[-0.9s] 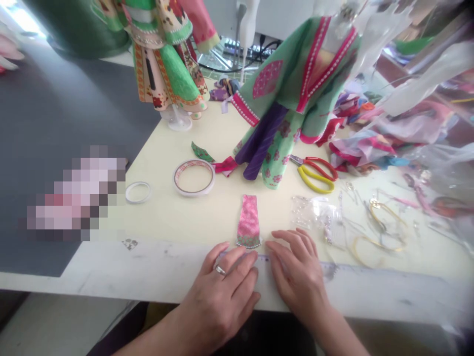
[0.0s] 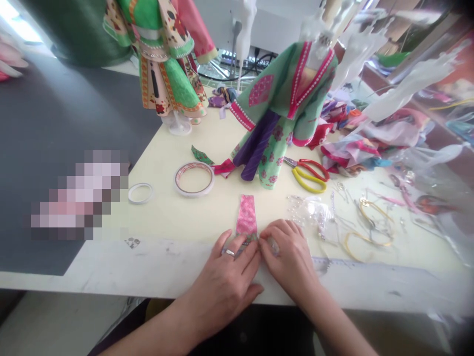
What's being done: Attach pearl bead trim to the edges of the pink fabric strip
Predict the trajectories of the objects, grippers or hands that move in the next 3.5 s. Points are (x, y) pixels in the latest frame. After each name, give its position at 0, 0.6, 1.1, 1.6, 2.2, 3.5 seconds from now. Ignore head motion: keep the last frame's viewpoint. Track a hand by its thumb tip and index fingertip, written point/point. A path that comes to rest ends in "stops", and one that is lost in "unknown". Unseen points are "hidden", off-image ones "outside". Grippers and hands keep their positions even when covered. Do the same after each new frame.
pink fabric strip with green beaded end: (247, 219) (252, 217) (252, 217) (252, 218) (252, 218) (244, 234)
left hand: (261, 281)/(265, 250) (266, 288)/(263, 250) (267, 290)/(263, 252) (265, 287)/(264, 252) (264, 288)/(263, 254) (228, 253)/(240, 242)
right hand: (266, 237)/(263, 244) (266, 238)/(264, 240) (268, 241)/(262, 237) (271, 244)/(265, 240) (271, 244)/(264, 235) (274, 286)/(258, 281)

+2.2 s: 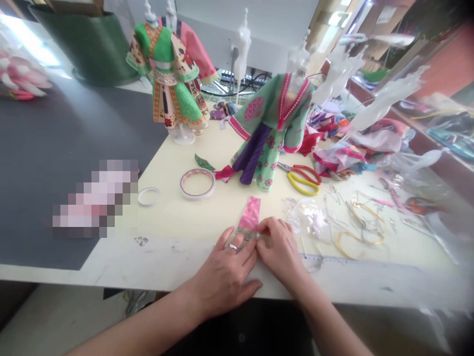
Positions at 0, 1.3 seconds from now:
pink fabric strip with green beaded end: (250, 218) (242, 232)
left hand: (261, 281)/(260, 250) (228, 248)/(239, 238)
right hand: (268, 242)/(261, 233) (270, 276)/(255, 271)

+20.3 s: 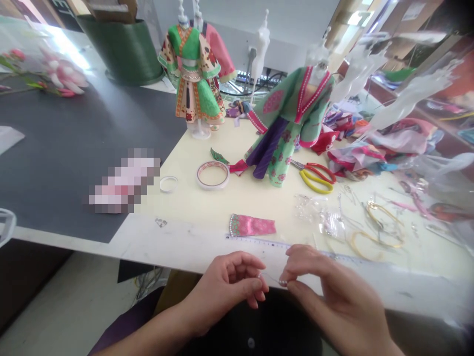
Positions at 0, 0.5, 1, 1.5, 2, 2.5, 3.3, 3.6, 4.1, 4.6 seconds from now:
short string of pearl bead trim: (282, 283) (283, 282) (276, 270) (251, 279) (247, 275) (247, 268) (246, 228) (244, 212) stops
left hand: (267, 284)/(266, 270) (267, 279)/(260, 282) (247, 280)/(242, 288) (246, 282)/(238, 292) (248, 280)/(238, 287) (236, 267)/(238, 274) (223, 238)/(229, 230) (228, 234)/(236, 221) (230, 231)/(236, 220) (230, 230)/(236, 219)
right hand: (293, 281)/(290, 282) (295, 278)/(292, 278) (284, 268)/(280, 264) (252, 281)/(246, 285) (254, 272)/(252, 278) (256, 268)/(258, 280) (253, 226)/(250, 230) (250, 214)/(245, 215) (247, 212)/(240, 217) (248, 214)/(242, 219)

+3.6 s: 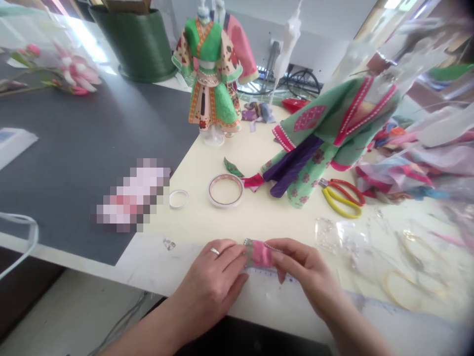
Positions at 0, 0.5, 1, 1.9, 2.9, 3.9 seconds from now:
left hand: (243, 271)/(253, 256) (244, 264)/(252, 252) stops
right hand: (271, 251)/(263, 248) (265, 245)/(257, 247) (266, 245)/(258, 248) (264, 244)/(255, 248) stops

